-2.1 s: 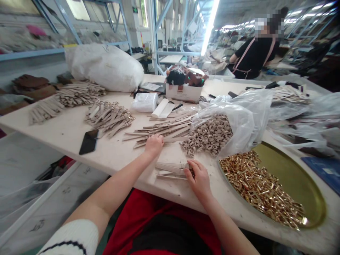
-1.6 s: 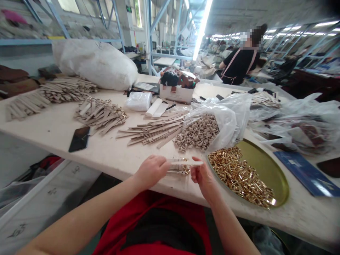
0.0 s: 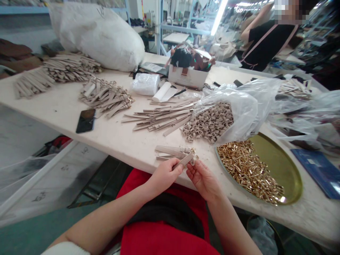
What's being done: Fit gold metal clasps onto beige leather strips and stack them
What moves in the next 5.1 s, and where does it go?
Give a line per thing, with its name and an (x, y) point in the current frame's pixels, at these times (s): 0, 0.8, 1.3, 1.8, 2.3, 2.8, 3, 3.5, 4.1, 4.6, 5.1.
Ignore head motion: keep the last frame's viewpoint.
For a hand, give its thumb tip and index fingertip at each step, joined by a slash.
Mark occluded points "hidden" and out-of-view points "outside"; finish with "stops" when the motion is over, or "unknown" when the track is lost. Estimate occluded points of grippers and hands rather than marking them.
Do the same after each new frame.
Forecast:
beige leather strip: (176, 168) (174, 177) (184, 171) (183, 178) (191, 168) (188, 167) (185, 168) (191, 171) (194, 177) stops
gold metal clasp: hidden hidden hidden hidden (203, 157) (197, 160) (189, 164) (185, 174) (186, 177) (184, 178) (181, 182)
small beige leather loop: (193, 161) (182, 171) hidden hidden hidden hidden hidden hidden hidden hidden hidden
left hand: (184, 167)/(184, 171) (186, 174)/(190, 168) (187, 172)/(186, 177) (188, 179)/(187, 184) (192, 172)/(193, 176) (188, 169)/(188, 174) (187, 170)/(187, 177) (189, 177)/(187, 184) (187, 182)/(184, 189) (186, 183)/(182, 190) (187, 185)/(185, 192)
right hand: (196, 161)/(195, 162) (187, 173)/(185, 171) (227, 154)/(227, 155) (227, 152)/(226, 153) (210, 156)/(206, 154) (200, 160)/(193, 158) (193, 165)/(190, 162) (191, 175)/(191, 172) (190, 182)/(190, 182) (190, 180)/(190, 184) (189, 181)/(188, 184)

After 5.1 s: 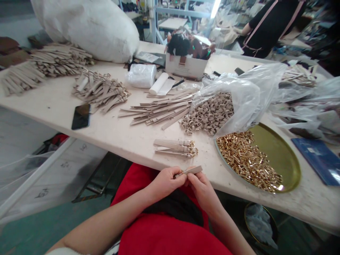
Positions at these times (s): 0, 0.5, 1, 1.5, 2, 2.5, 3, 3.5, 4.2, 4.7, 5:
beige leather strip: (191, 171) (192, 171) (190, 163) (187, 157) (183, 156) (183, 157) (184, 158) (186, 165) (179, 166) (179, 172) (178, 172)
gold metal clasp: (180, 174) (182, 173) (182, 163) hidden hidden hidden hidden hidden (178, 163) (193, 167) (193, 167)
small beige leather loop: hidden hidden hidden (197, 130) (190, 151) (190, 154) (188, 157) (189, 164) (185, 168) (183, 172) (183, 171)
left hand: (185, 177)/(184, 184) (189, 176)/(181, 184) (187, 165)/(182, 167) (185, 158)/(183, 159) (179, 156)/(178, 159) (179, 160)/(178, 162) (180, 160)/(179, 162) (183, 167)/(184, 168) (181, 166)/(179, 160) (182, 175)/(185, 171) (180, 177)/(184, 171)
right hand: (187, 174)/(186, 177) (189, 173)/(189, 176) (188, 167)/(186, 169) (199, 130)/(197, 130) (190, 149)/(186, 153) (189, 154)/(186, 155) (187, 157)/(185, 163) (185, 166)/(187, 170) (188, 163)/(184, 168) (187, 166)/(191, 170) (187, 166)/(190, 165)

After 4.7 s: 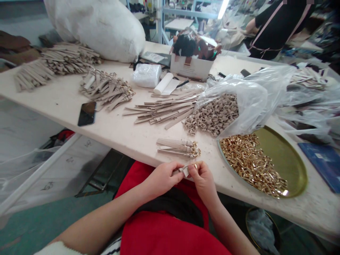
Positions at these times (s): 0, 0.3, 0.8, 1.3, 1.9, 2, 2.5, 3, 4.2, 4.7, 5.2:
beige leather strip: (181, 171) (180, 171) (181, 174) (181, 178) (183, 177) (184, 177) (182, 179) (184, 177) (94, 77) hidden hidden
bundle of beige straps with gold clasps: (178, 147) (178, 147) (178, 147) (178, 147) (178, 147) (178, 147) (178, 147) (178, 147) (96, 75) (97, 69) hidden
gold metal clasp: (195, 166) (196, 167) (194, 172) (193, 179) (197, 178) (198, 178) (193, 180) hidden hidden hidden hidden
small beige leather loop: (185, 171) (185, 171) (183, 174) (182, 180) (186, 177) (187, 177) (184, 180) (188, 177) hidden hidden hidden
left hand: (184, 175)/(187, 171) (183, 176)/(186, 170) (185, 176)/(184, 176) (186, 180)/(185, 182) (188, 179)/(183, 188) (190, 179)/(184, 188) (188, 181)/(182, 190) (185, 181)/(181, 189) (95, 79)/(95, 74) (105, 70)/(108, 68) (150, 90)/(150, 95)
right hand: (190, 166)/(193, 170) (189, 165)/(192, 164) (187, 170)/(188, 172) (185, 177)/(185, 178) (191, 174)/(190, 176) (191, 173)/(191, 175) (187, 176)/(186, 178) (193, 174)/(189, 174) unknown

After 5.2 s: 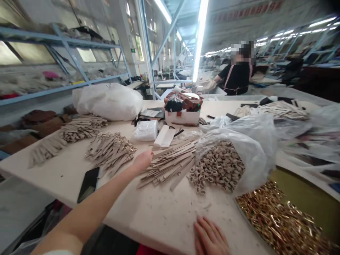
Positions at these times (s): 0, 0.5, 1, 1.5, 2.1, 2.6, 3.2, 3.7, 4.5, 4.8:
beige leather strip: (162, 153) (198, 223) outside outside outside outside (197, 243) outside (206, 251) (203, 235)
small beige leather loop: hidden hidden hidden (216, 174) (214, 217) (219, 227) (217, 228) (217, 231) (211, 244) hidden
left hand: (153, 155)/(153, 157) (185, 211)/(181, 199) (206, 222)/(209, 221) (207, 234)/(212, 226) (208, 250)/(214, 243) outside/(217, 253) (206, 241)/(205, 249) (206, 245)/(207, 253) (208, 252)/outside (206, 235)/(207, 241)
right hand: (197, 239)/(192, 226) (224, 240)/(222, 239) (263, 213)/(260, 212) (218, 177)/(216, 173) (219, 221)/(214, 210) (221, 229)/(221, 229) (221, 230)/(217, 223) (221, 232)/(220, 228) (216, 244)/(212, 237) (218, 238)/(213, 222)

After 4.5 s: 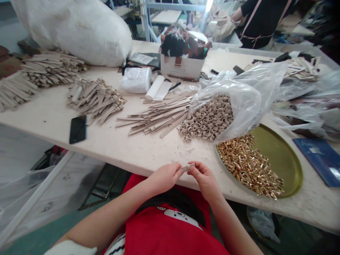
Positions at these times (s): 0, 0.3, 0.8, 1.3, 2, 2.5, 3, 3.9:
beige leather strip: (182, 170) (181, 163) (180, 165) (180, 162) (184, 166) (186, 166) (193, 169) (184, 155)
gold metal clasp: hidden hidden (225, 148) (191, 157) (188, 161) (181, 166) (183, 169) (177, 159)
left hand: (184, 170)/(184, 173) (184, 162)/(184, 166) (182, 164)/(182, 171) (180, 163)/(179, 170) (187, 170)/(184, 174) (184, 168)/(182, 176) (185, 172)/(181, 179) (184, 161)/(185, 155)
right hand: (190, 167)/(189, 165) (193, 163)/(192, 156) (223, 148)/(223, 149) (191, 162)/(189, 156) (191, 162)/(194, 158) (189, 166)/(187, 168) (189, 173)/(188, 173) (191, 151)/(187, 156)

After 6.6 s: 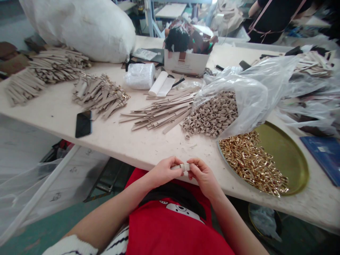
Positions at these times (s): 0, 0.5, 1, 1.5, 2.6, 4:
beige leather strip: (182, 168) (183, 169) (184, 170) (185, 169) (174, 153) (174, 153)
gold metal clasp: (192, 167) (196, 169) (196, 170) (196, 170) (192, 151) (194, 153)
small beige leather loop: (186, 167) (186, 169) (187, 170) (187, 169) (187, 153) hidden
beige leather strip: hidden hidden hidden hidden (178, 120) (170, 172)
left hand: (182, 171)/(184, 168) (185, 172)/(184, 174) (186, 173)/(184, 173) (187, 171)/(181, 178) (176, 136)/(172, 136) (178, 160)/(184, 154)
right hand: (190, 164)/(188, 163) (190, 168)/(189, 166) (191, 171)/(189, 170) (190, 169)/(190, 168) (191, 150)/(189, 150) (188, 138)/(187, 137)

